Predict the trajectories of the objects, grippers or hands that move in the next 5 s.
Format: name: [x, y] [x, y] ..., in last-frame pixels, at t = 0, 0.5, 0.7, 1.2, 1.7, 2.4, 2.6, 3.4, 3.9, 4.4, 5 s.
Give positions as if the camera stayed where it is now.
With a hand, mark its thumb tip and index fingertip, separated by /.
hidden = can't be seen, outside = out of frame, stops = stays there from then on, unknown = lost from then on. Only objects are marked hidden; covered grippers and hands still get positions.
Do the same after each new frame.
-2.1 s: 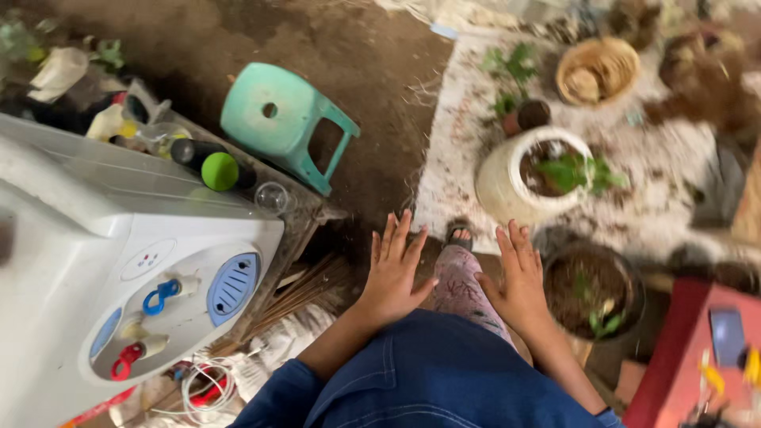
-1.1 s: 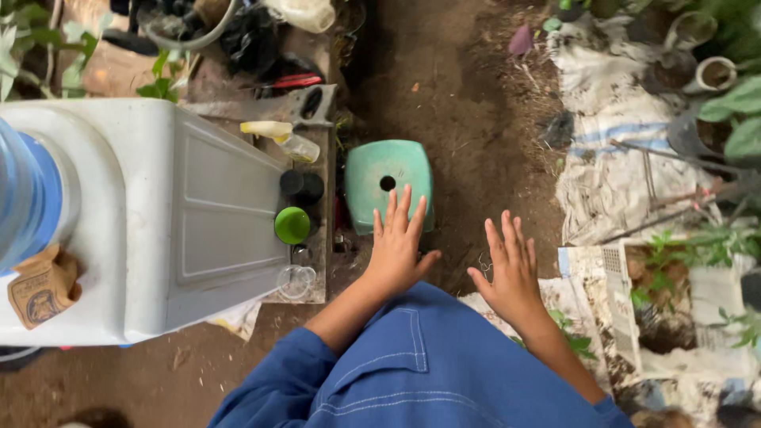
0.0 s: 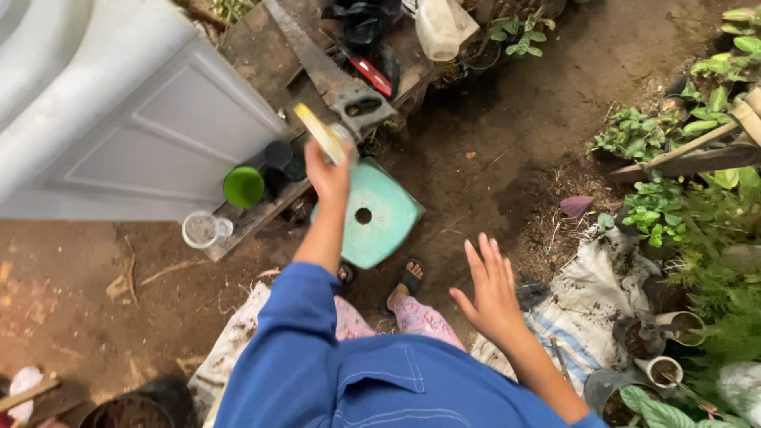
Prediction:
clear spray bottle body: [341, 145] [320, 316] [253, 340] [92, 398] outside outside outside outside outside outside outside
yellow and white spray head with tube: [321, 132] [302, 304] [228, 318] outside outside outside outside outside outside outside outside
left hand: [351, 142]/[323, 128] [374, 289]/[344, 267] [317, 281]/[292, 269] [211, 349]/[192, 337] [49, 374]/[23, 390] outside outside outside outside outside outside
right hand: [453, 289]/[470, 243] [335, 296]/[330, 264] [279, 300]/[282, 285] [158, 404]/[162, 386] [3, 390]/outside outside outside outside outside outside outside

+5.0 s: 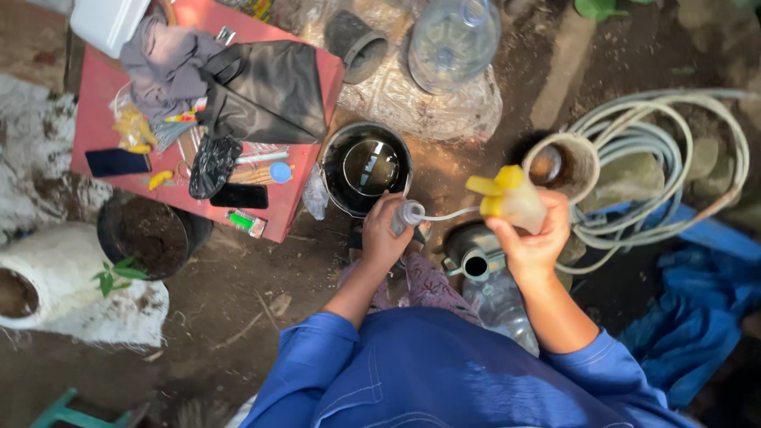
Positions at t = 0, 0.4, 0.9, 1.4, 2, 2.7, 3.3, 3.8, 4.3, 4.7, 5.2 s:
clear spray bottle body: [405, 216] [337, 230] [275, 240] [277, 224] [276, 210] [272, 199] stops
yellow and white spray head with tube: [511, 199] [442, 127] [305, 177] [277, 165] [280, 152] stops
black bucket: [366, 169] [366, 169] [366, 169] [366, 169] [366, 169] [374, 177] [454, 174] [573, 114] [571, 68] [542, 67] [542, 67]
left hand: [411, 225]/[404, 202] [352, 230]/[332, 215] [291, 235]/[271, 226] [296, 229]/[279, 213] [290, 218]/[274, 200] [329, 232]/[318, 224] [371, 211]/[369, 202] [388, 178]/[389, 170] [382, 150]/[383, 141] [376, 150]/[378, 142] [388, 144]/[389, 136]
right hand: [489, 217]/[527, 196] [456, 124]/[444, 126] [301, 168]/[305, 174] [282, 163]/[289, 171] [308, 175]/[306, 171] [392, 190]/[401, 194] [464, 209]/[468, 207] [534, 133]/[531, 132] [539, 62]/[539, 58] [529, 99]/[515, 102] [543, 187]/[542, 187]

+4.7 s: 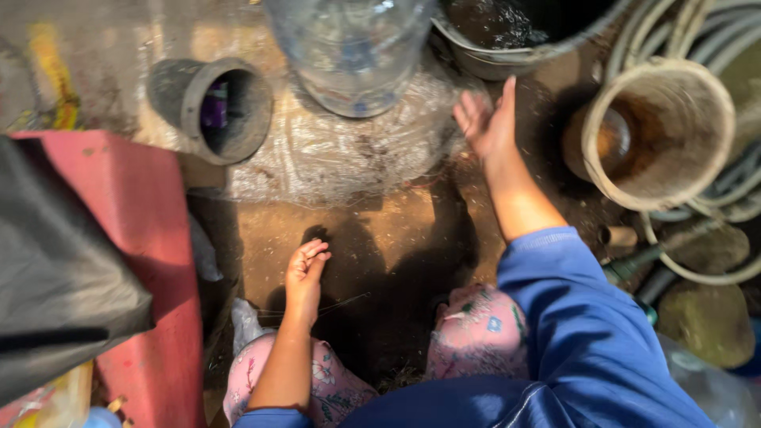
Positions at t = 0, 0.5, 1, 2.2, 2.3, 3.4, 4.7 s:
stained beige bucket: [654, 134] [639, 146] [439, 160] [360, 208] [360, 214] [361, 302] [338, 316]
large clear water jug with label: [351, 51] [351, 51] [351, 51] [378, 29] [362, 39] [325, 166] [331, 177]
left hand: [323, 255]/[321, 240] [340, 234]/[337, 221] [404, 250]/[385, 213] [351, 267]/[341, 251] [350, 272]/[338, 254] [353, 343]/[325, 323] [339, 350]/[324, 341]
right hand: [517, 74]/[494, 92] [600, 191]/[597, 189] [492, 213]/[494, 192] outside outside [368, 271]/[341, 271] [345, 286]/[330, 290]

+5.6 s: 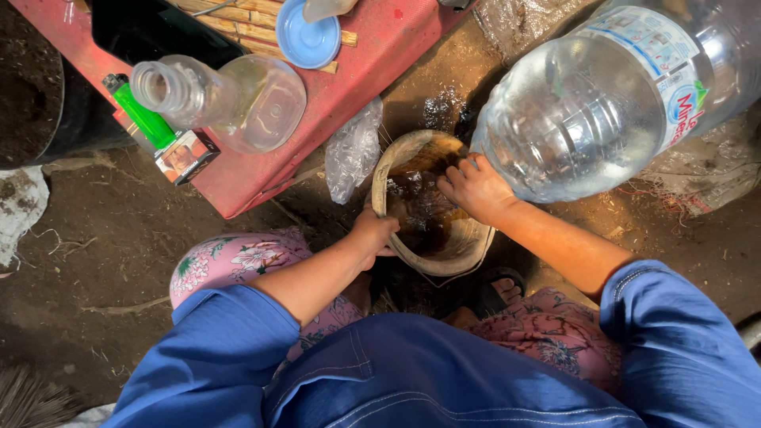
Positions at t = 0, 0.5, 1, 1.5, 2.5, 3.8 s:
stained beige bucket: [433, 203] [432, 203] [430, 202] [430, 202] [429, 202] [452, 182]
large clear water jug with label: [612, 101] [609, 104] [608, 102] [607, 102] [608, 101] [646, 82]
right hand: [460, 192]/[448, 182] [461, 190]/[446, 179] [461, 190]/[446, 179] [461, 189]/[447, 180] [461, 191]/[444, 178] [506, 161]/[505, 135]

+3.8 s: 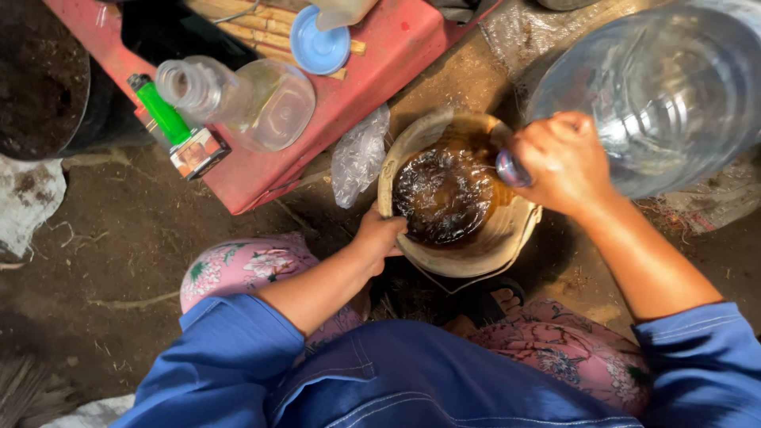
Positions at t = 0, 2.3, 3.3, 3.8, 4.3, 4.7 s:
yellow and white spray head with tube: [342, 11] [342, 11] [342, 11] outside [505, 16] [682, 144]
stained beige bucket: [459, 193] [548, 145] [561, 141] [586, 121] [549, 135] [549, 135]
large clear water jug with label: [652, 101] outside outside stops
left hand: [404, 226]/[399, 202] [490, 167]/[483, 151] [503, 148]/[481, 147] [526, 121]/[504, 117] [495, 138]/[479, 106] [268, 165]/[148, 138]
right hand: [513, 173]/[512, 148] outside [719, 28]/outside [371, 25]/outside [513, 49]/outside [688, 148]/[674, 121]

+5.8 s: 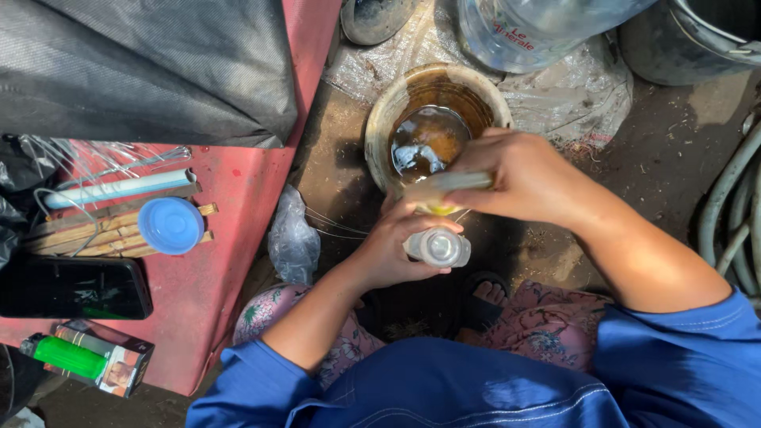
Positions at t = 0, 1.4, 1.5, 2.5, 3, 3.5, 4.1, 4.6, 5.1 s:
clear spray bottle body: [435, 247] [599, 281] [681, 373] outside outside outside outside outside outside
yellow and white spray head with tube: [446, 189] [550, 227] [613, 310] outside outside outside outside outside outside
left hand: [445, 274]/[455, 229] [601, 333]/[587, 265] [669, 420]/[676, 352] outside unknown
right hand: [451, 203]/[451, 182] [487, 337]/[486, 304] [566, 367]/[562, 315] outside outside outside outside outside outside

